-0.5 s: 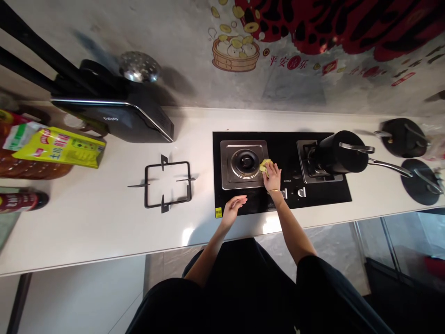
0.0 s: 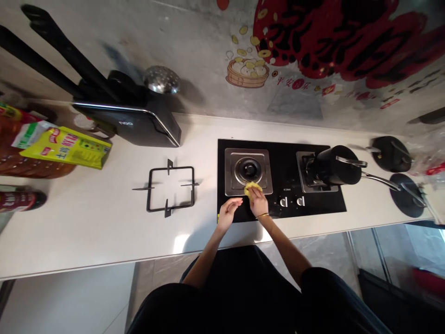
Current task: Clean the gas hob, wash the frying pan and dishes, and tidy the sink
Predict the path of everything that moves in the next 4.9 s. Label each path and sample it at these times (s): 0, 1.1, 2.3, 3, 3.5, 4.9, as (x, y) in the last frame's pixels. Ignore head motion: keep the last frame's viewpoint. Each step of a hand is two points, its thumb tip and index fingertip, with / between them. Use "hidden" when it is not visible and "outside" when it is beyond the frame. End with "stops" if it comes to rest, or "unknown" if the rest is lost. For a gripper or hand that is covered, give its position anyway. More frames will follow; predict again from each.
yellow cleaning cloth: (252, 187) (269, 188) (250, 131) (269, 144) (223, 137) (219, 154)
left hand: (239, 201)/(242, 200) (235, 206)/(239, 205) (232, 195)/(236, 195) (219, 192)/(223, 192) (220, 185)/(224, 185) (202, 196)/(208, 195)
right hand: (251, 196)/(247, 187) (271, 193)/(264, 184) (245, 136)/(245, 132) (266, 143)/(265, 135) (222, 147)/(217, 138) (223, 163)/(219, 151)

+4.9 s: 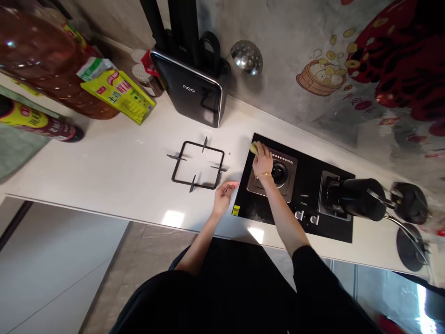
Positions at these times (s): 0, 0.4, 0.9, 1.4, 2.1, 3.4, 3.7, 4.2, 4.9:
yellow cleaning cloth: (254, 148) (248, 169) (271, 147) (260, 171) (293, 164) (291, 179) (274, 191) (259, 181) (260, 161)
left hand: (235, 185)/(238, 185) (237, 186)/(240, 186) (244, 186)/(245, 187) (252, 186)/(253, 186) (259, 188)/(258, 188) (265, 196)/(265, 196) (265, 196)/(265, 195) (258, 199)/(258, 199) (244, 197)/(247, 197)
right hand: (256, 159)/(255, 146) (247, 175)/(245, 164) (264, 152)/(269, 145) (267, 179)/(261, 165) (296, 174)/(289, 166) (293, 190)/(284, 182) (274, 202)/(267, 191) (257, 191)/(254, 182) (257, 165)/(258, 159)

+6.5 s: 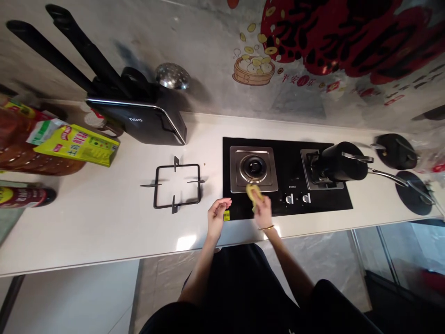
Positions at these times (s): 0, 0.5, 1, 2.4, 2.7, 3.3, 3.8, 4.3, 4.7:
yellow cleaning cloth: (254, 193) (273, 187) (268, 187) (242, 206) (287, 204) (262, 207) (286, 190) (271, 199) (297, 210)
left hand: (226, 202)/(230, 200) (234, 208)/(237, 207) (224, 215)/(228, 213) (224, 216)/(228, 215) (226, 215)/(229, 214) (238, 214)/(240, 213) (240, 219)/(242, 218) stops
right hand: (258, 207)/(251, 193) (274, 197)/(270, 186) (268, 198)/(264, 187) (237, 216)/(236, 208) (287, 212)/(285, 202) (264, 220)/(260, 207) (283, 193)/(285, 189) (267, 209)/(269, 200) (296, 213)/(300, 205)

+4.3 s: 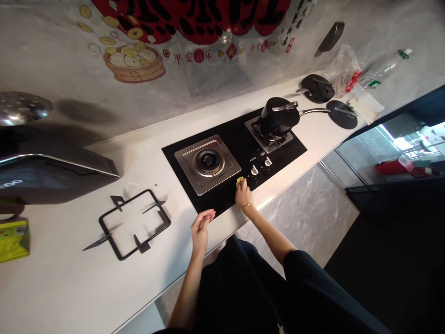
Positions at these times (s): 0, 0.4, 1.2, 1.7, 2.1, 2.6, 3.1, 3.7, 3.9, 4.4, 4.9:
yellow cleaning cloth: (240, 181) (266, 177) (255, 185) (270, 173) (237, 189) (231, 181) (225, 186) (196, 205) (217, 192) (201, 201) (233, 181)
left hand: (209, 215)/(212, 212) (211, 218)/(214, 215) (218, 220)/(221, 217) (222, 214)/(224, 212) (222, 211)/(225, 209) (215, 217)/(219, 214) (211, 220)/(215, 218) (202, 225)/(206, 221) (199, 225)/(203, 221) (195, 224)/(200, 221) (193, 224)/(198, 221)
right hand: (240, 191)/(239, 182) (265, 180)/(266, 171) (260, 191)/(254, 182) (270, 182)/(268, 172) (241, 197)/(236, 186) (232, 190)/(230, 184) (231, 192)/(227, 183) (201, 210)/(194, 203) (223, 195)/(215, 190) (206, 203)/(198, 200) (233, 188)/(231, 179)

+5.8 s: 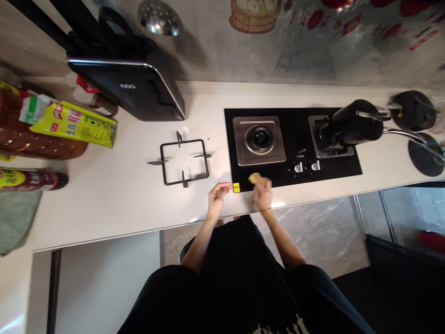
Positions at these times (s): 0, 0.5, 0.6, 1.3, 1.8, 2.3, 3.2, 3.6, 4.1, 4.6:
yellow cleaning cloth: (255, 179) (224, 190) (220, 183) (223, 159) (214, 170) (209, 144) (224, 163) (166, 188) (184, 187) (175, 208)
left hand: (227, 186)/(231, 185) (216, 187)/(220, 186) (213, 186)/(216, 185) (201, 187)/(207, 186) (162, 201)/(167, 198) (186, 184)/(186, 182) (163, 181)/(163, 177) (155, 168)/(159, 166) (157, 168)/(161, 168) (161, 169)/(166, 168)
right hand: (258, 187)/(253, 176) (220, 199)/(219, 187) (219, 193)/(217, 179) (224, 163)/(222, 153) (217, 170)/(216, 160) (213, 148)/(204, 144) (226, 157)/(221, 151) (170, 197)/(166, 183) (186, 193)/(183, 181) (183, 206)/(178, 197)

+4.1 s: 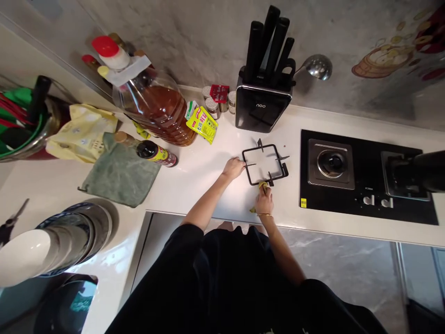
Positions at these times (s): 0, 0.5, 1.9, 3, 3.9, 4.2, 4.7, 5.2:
yellow cleaning cloth: (263, 189) (257, 206) (287, 202) (287, 202) (288, 135) (279, 160) (294, 124) (278, 153)
black square burner grate: (264, 163) (267, 174) (339, 161) (332, 163) stops
left hand: (245, 168)/(245, 168) (248, 169)/(249, 169) (323, 152)/(323, 154) (311, 154)/(309, 146) (242, 129)/(230, 115) (248, 113)/(230, 90) (254, 106)/(246, 97) (253, 106)/(246, 86)
right hand: (261, 195)/(258, 183) (260, 206)/(254, 197) (376, 157)/(368, 157) (338, 191)/(332, 180) (285, 145)/(283, 137) (285, 161)/(278, 156) (283, 127)/(278, 119) (272, 127)/(282, 109)

